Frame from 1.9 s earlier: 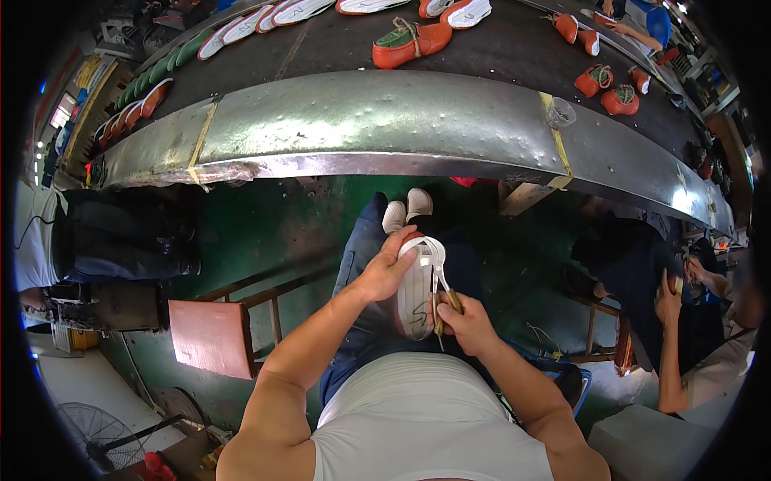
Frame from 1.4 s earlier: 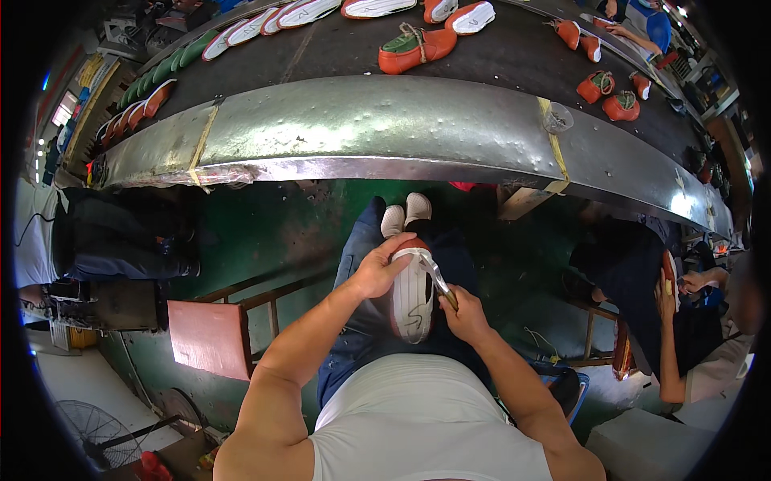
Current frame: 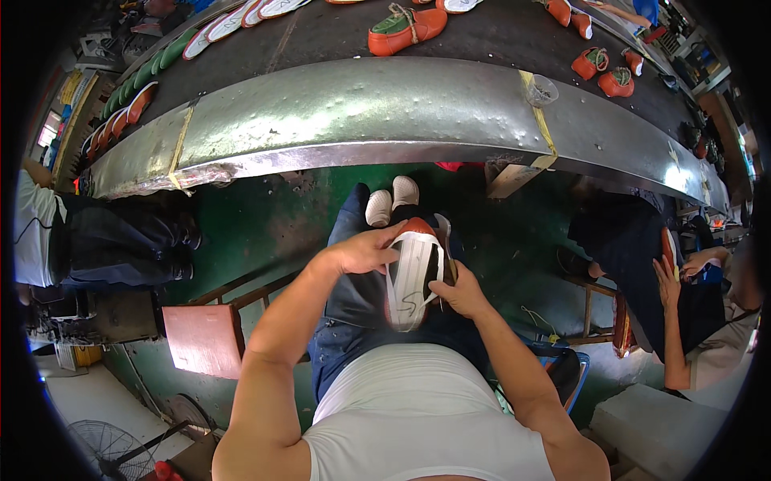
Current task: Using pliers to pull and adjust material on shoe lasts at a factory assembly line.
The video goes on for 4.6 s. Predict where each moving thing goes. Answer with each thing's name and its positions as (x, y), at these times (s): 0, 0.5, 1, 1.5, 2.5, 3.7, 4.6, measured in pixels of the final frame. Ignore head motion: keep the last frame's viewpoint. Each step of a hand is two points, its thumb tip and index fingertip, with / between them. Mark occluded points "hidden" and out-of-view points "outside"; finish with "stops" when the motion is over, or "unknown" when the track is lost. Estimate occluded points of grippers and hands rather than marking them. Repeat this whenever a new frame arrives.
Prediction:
metal lasting pliers: (448, 255) (454, 256) (458, 278) (434, 296) (436, 256) (469, 282) (427, 292)
orange shoe on last, marked 5: (410, 277) (412, 274) (418, 274) (423, 276) (425, 268) (406, 281) (412, 277)
left hand: (397, 253)/(408, 223) (398, 288)/(411, 263) (400, 297)/(410, 254) (395, 273)/(402, 263) (415, 283)/(423, 255) (426, 251)/(421, 232) (403, 260)/(407, 252)
right hand: (426, 283)/(436, 268) (443, 282)/(444, 273) (458, 305)/(461, 300) (454, 317)/(456, 304) (446, 273)/(450, 271) (466, 306)/(464, 295) (428, 314)/(433, 307)

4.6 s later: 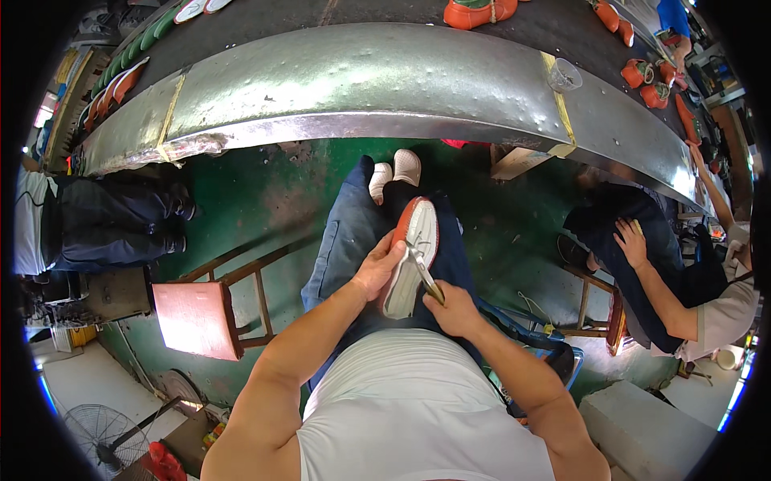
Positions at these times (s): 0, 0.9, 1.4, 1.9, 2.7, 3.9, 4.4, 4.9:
metal lasting pliers: (425, 275) (442, 250) (432, 296) (432, 318) (432, 292) (439, 296) stops
orange shoe on last, marked 5: (410, 259) (414, 262) (411, 261) (417, 263) (422, 257) (395, 161) (397, 143) (457, 15)
left hand: (401, 240)/(405, 231) (427, 251)/(412, 235) (428, 250)/(418, 238) (418, 272)/(404, 233) (414, 300)/(392, 249) (367, 168)/(401, 157) (352, 121)/(417, 120) outside/(461, 8)
right hand: (425, 299)/(430, 290) (451, 267)/(461, 273) (445, 313)/(446, 293) (455, 327)/(456, 318) (444, 311)/(448, 302) (437, 196)/(444, 192) (473, 181)/(466, 175) (488, 120)/(503, 96)

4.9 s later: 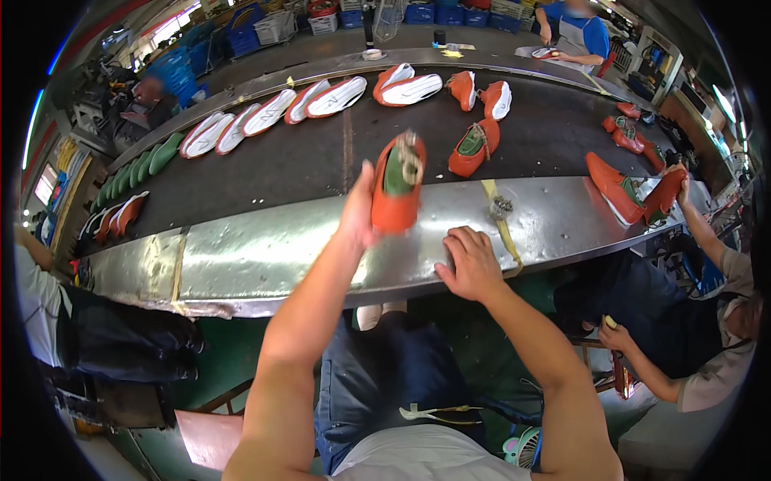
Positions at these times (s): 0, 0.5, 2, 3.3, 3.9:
metal lasting pliers: (436, 414) (436, 414) (436, 414) (412, 389) (419, 372)
orange shoe on last, marked 5: (398, 184) (479, 158) stops
orange shoe on last, marked 2: (336, 97) (336, 97) (269, 239) (380, 390) (388, 387)
orange shoe on last, marked 2: (306, 101) (306, 101) (235, 224) (231, 250) (231, 250)
left hand: (365, 163)/(401, 170) (396, 130)/(393, 136) (250, 271)/(236, 246) (371, 366)/(369, 340) (384, 363)/(387, 339)
right hand: (440, 268)/(449, 244) (442, 273)/(449, 245) (426, 357)/(433, 341) (406, 409)/(400, 405) (420, 397)/(422, 386)

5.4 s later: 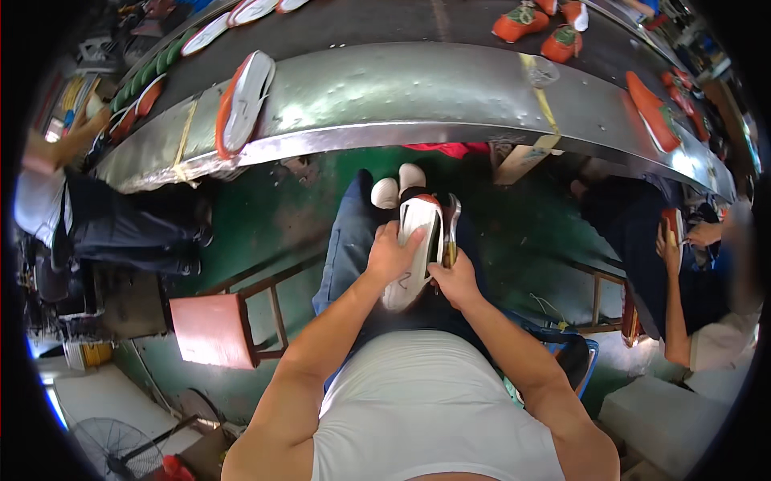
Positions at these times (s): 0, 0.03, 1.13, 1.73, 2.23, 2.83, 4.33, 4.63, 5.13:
metal lasting pliers: (451, 237) (448, 241) (430, 291) (448, 274) (442, 248) (440, 267) (434, 276) (434, 275) (462, 261)
orange shoe on last, marked 2: (413, 253) (412, 255) (421, 260) (425, 258) (423, 260) (422, 261) (411, 266) (414, 266) (418, 268)
left hand: (423, 238)/(402, 229) (415, 235)/(400, 233) (394, 262)/(397, 256) (411, 276)/(412, 248) (415, 279)/(418, 249) (409, 298)/(396, 250) (404, 252)/(409, 240) (409, 251)/(413, 239) (424, 248)/(421, 243)
right hand: (430, 268)/(432, 257) (428, 272)/(430, 261) (451, 310)/(448, 286) (462, 286)/(464, 274) (447, 263)/(455, 256) (450, 287)/(456, 287) (441, 298)/(441, 289) (431, 294)/(426, 293) (459, 276)/(457, 285)

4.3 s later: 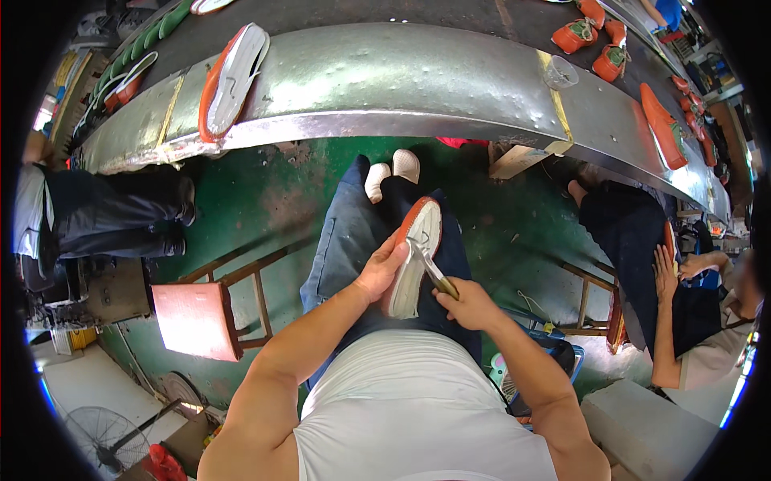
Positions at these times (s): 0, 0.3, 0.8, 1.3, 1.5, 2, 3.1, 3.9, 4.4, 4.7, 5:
metal lasting pliers: (434, 271) (434, 269) (466, 258) (457, 276) (430, 291) (437, 306) (460, 275) (466, 265) (462, 266) (457, 248) (448, 213)
orange shoe on last, marked 2: (411, 257) (414, 258) (417, 260) (414, 259) (418, 261) (417, 262) (385, 222) outside stops
orange shoe on last, marked 2: (234, 82) (234, 82) (234, 82) (234, 82) (234, 82) (234, 82) (234, 82) (234, 82) (292, 173) (403, 254) (411, 266)
left hand: (405, 244)/(411, 230) (410, 242)/(415, 229) (426, 240)/(422, 234) (428, 245)/(427, 241) (430, 247)/(428, 244) (417, 266)/(412, 239) (357, 255)/(367, 211) (293, 16)/outside (274, 109)/(303, 91) (413, 236)/(410, 189) (419, 250)/(425, 202)
right hand: (439, 295)/(439, 285) (429, 289)/(424, 287) (461, 275)/(457, 283) (467, 303)/(467, 300) (455, 308)/(454, 287) (452, 326)/(453, 319) (464, 286)/(457, 295) (471, 276)/(455, 285) (469, 275)/(453, 285) (438, 283)/(452, 268) (432, 250)/(447, 221)

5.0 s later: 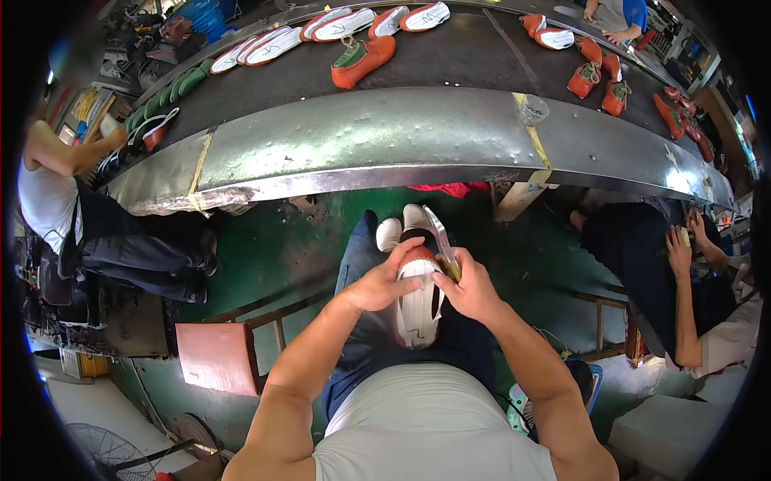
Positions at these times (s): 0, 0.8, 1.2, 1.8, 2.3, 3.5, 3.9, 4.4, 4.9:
metal lasting pliers: (443, 247) (447, 294) (463, 280) (442, 291) (456, 265) (443, 307) (434, 301) (454, 259) (445, 275)
orange shoe on last, marked 2: (417, 298) (418, 297) (415, 294) (412, 296) (422, 296) (435, 291) stops
left hand: (421, 280)/(423, 240) (419, 265)/(418, 237) (417, 260)/(417, 237) (411, 267)/(416, 243) (424, 267)/(426, 240) (417, 293)/(418, 278) (402, 279)/(405, 271) (423, 292)/(425, 264) (415, 303)/(409, 277)
right hand: (433, 280)/(444, 254) (447, 316)/(446, 312) (465, 305)/(457, 300) (451, 309)/(452, 300) (454, 294)/(458, 293) (462, 329)/(468, 316) (449, 319)/(454, 306) (456, 284)/(458, 280) (453, 290)/(458, 292)

